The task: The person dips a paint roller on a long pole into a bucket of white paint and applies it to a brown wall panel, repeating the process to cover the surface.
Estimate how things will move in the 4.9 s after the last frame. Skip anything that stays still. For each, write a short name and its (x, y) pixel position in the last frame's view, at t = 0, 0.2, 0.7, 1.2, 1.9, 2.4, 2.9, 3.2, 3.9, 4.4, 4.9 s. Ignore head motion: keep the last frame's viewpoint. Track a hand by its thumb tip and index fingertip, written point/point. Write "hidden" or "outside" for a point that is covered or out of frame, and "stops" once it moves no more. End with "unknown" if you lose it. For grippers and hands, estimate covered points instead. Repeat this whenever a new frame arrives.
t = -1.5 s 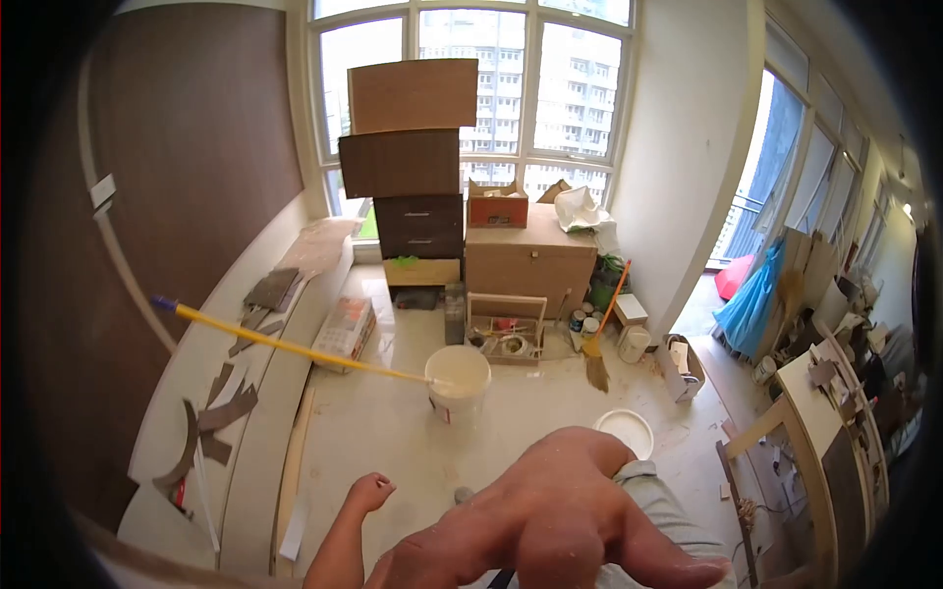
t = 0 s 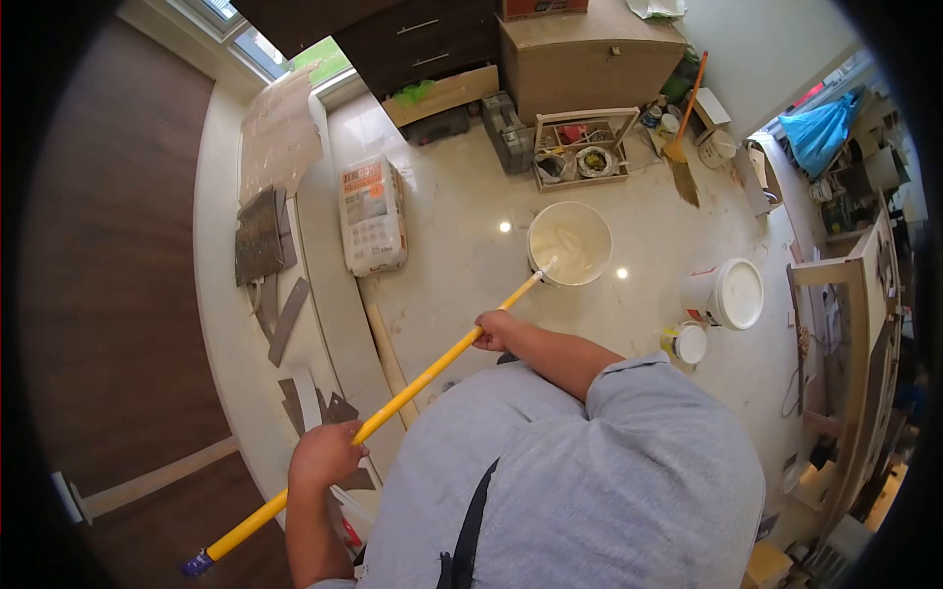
paint roller on long yellow pole: (418, 384) (409, 382) (401, 389) (411, 389) (399, 411) (384, 427) (370, 428) (366, 421) (365, 438) (363, 441) (353, 445)
left hand: (366, 452)/(357, 432) (329, 466)/(314, 452) (324, 468)/(307, 462) (338, 467)/(324, 456) (340, 483)/(327, 473) (324, 499)/(315, 487) (313, 500)/(300, 483) (307, 494)/(295, 477) (301, 504)/(292, 489) (299, 505)/(287, 488) (289, 505)/(277, 494)
right hand: (472, 317)/(472, 325) (462, 326)/(460, 332) (460, 329)/(460, 334) (468, 329)/(470, 331) (461, 341)/(462, 342) (449, 358)/(451, 357) (436, 358)/(437, 357) (431, 351)/(432, 350) (430, 372)/(434, 379) (431, 376)/(433, 379) (421, 382)/(421, 384)

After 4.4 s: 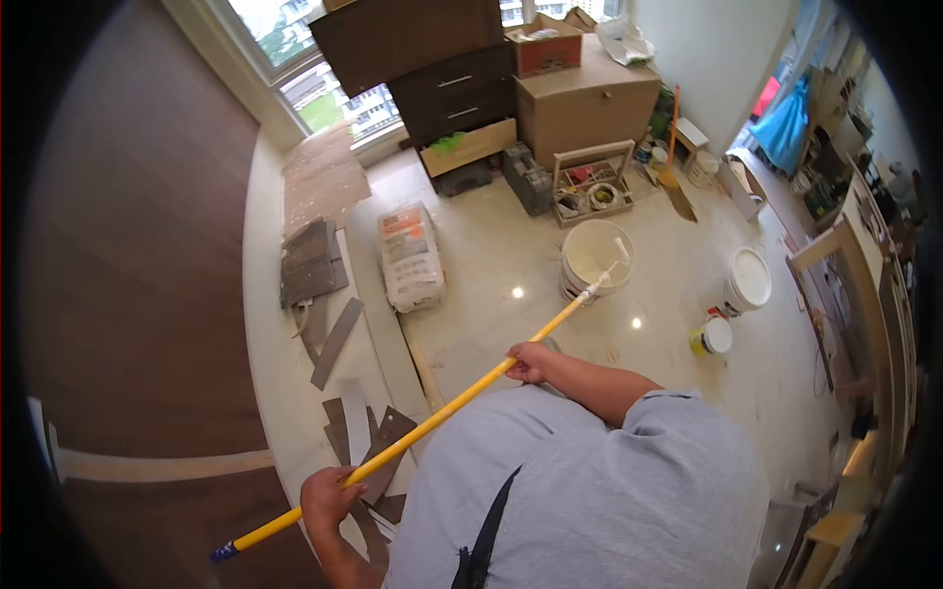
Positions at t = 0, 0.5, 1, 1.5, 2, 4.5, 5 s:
paint roller on long yellow pole: (443, 414) (432, 421) (437, 414) (424, 405) (410, 355) hidden (209, 159)
left hand: (365, 490)/(351, 471) (352, 493)/(336, 480) (354, 487)/(340, 472) (346, 485)/(329, 471) (325, 451)/(304, 441) unknown
right hand: (505, 352)/(506, 357) (495, 359)/(494, 364) (499, 356)/(500, 363) (479, 346)/(481, 352) (452, 311)/(452, 319) unknown

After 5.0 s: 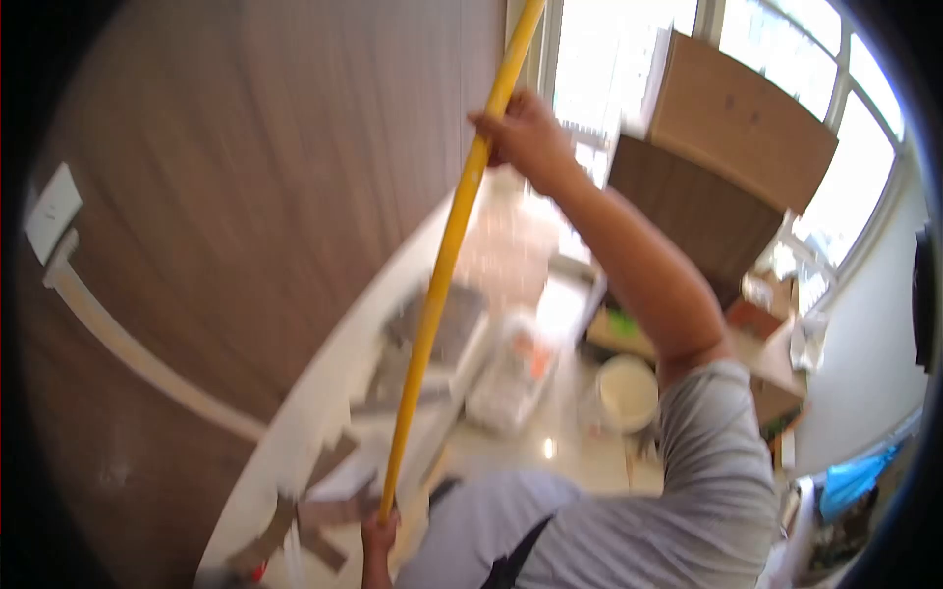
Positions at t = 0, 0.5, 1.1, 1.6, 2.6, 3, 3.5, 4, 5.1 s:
paint roller on long yellow pole: (466, 199) outside outside outside outside outside outside outside outside
left hand: (397, 514)/(388, 519) (330, 353)/(327, 353) (304, 156)/(303, 158) (375, 63)/(373, 70) (389, 65)/(385, 75) (342, 116)/(340, 110) (265, 226)/(264, 216) (267, 165)/(266, 160) (402, 33)/(398, 41)
right hand: (469, 115)/(492, 112) outside outside outside outside (338, 7)/outside (243, 91)/(277, 42) (261, 32)/(296, 9) outside

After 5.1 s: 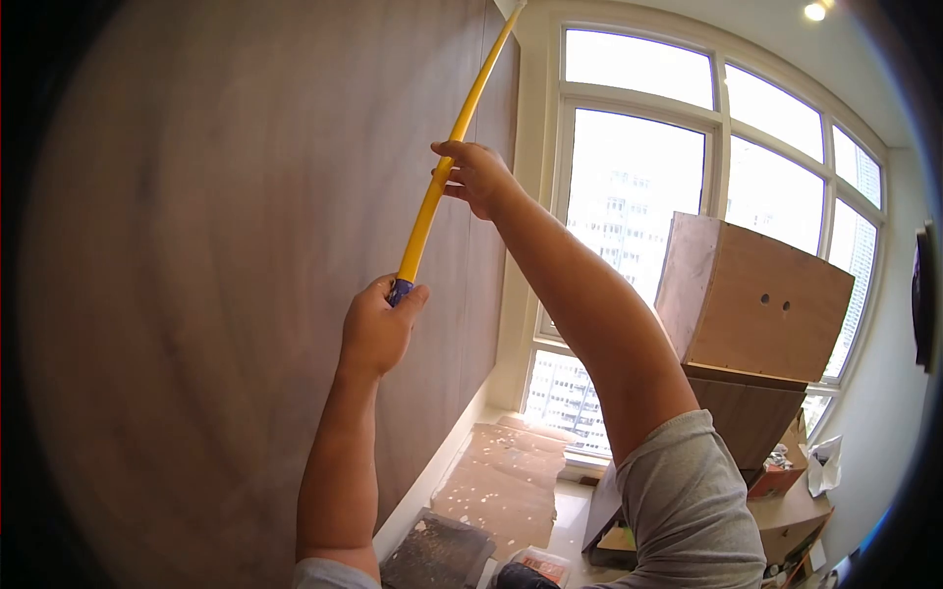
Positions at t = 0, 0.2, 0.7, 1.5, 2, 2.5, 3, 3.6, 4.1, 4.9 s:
paint roller on long yellow pole: (460, 128) (463, 130) (415, 123) (47, 207) hidden hidden (97, 126) (276, 77) (452, 119) (483, 136)
left hand: (424, 289)/(415, 297) (428, 284)/(420, 290) (367, 409)/(364, 397) outside outside unknown
right hand: (435, 143)/(441, 151) (437, 146)/(443, 153) (363, 214)/(405, 189) unknown

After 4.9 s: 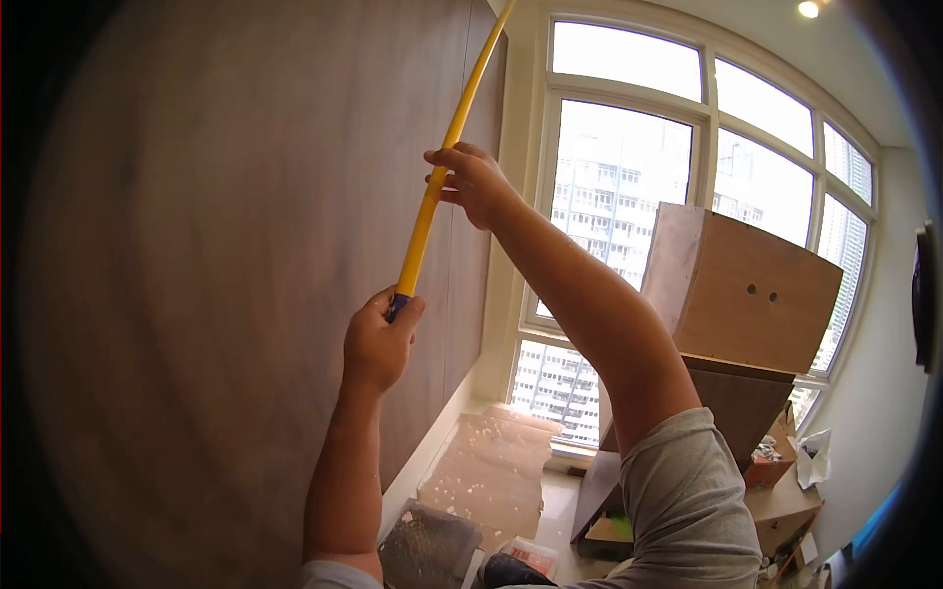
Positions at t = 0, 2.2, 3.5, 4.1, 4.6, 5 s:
paint roller on long yellow pole: (458, 121) (740, 564) outside outside outside outside
right hand: (427, 155)/(432, 156) outside outside outside outside outside

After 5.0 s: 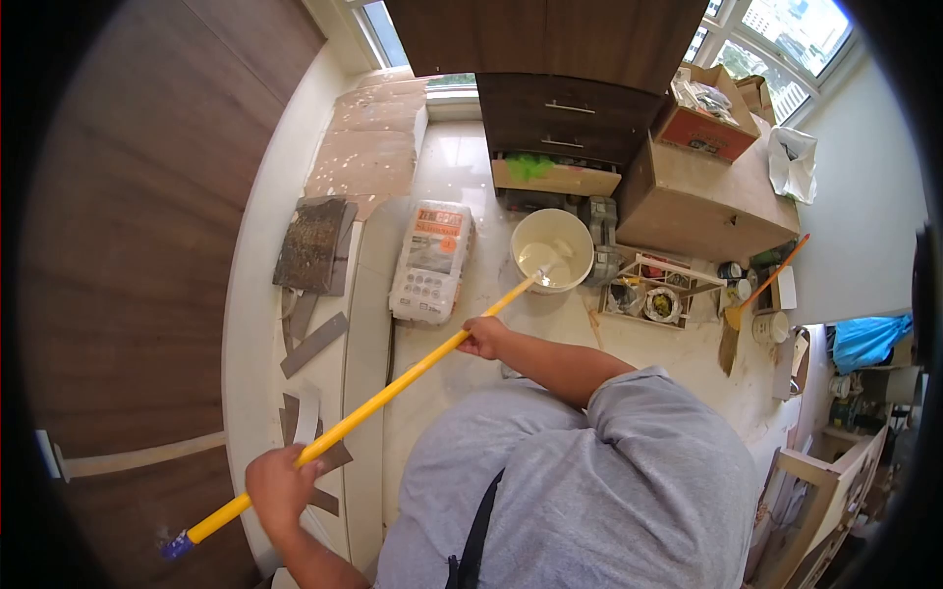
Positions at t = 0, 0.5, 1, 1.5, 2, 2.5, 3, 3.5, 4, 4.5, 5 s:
paint roller on long yellow pole: (405, 380) (389, 426) (380, 448) (368, 455) (362, 443) (200, 451) hidden hidden hidden hidden hidden
left hand: (319, 467)/(304, 452) (308, 521)/(293, 510) (318, 529)/(305, 517) (307, 527)/(296, 520) (295, 523)/(284, 515) unknown
right hand: (458, 323)/(458, 327) (438, 365)/(439, 367) (434, 378)/(438, 378) (432, 381)/(438, 377) (405, 386)/(408, 384) unknown

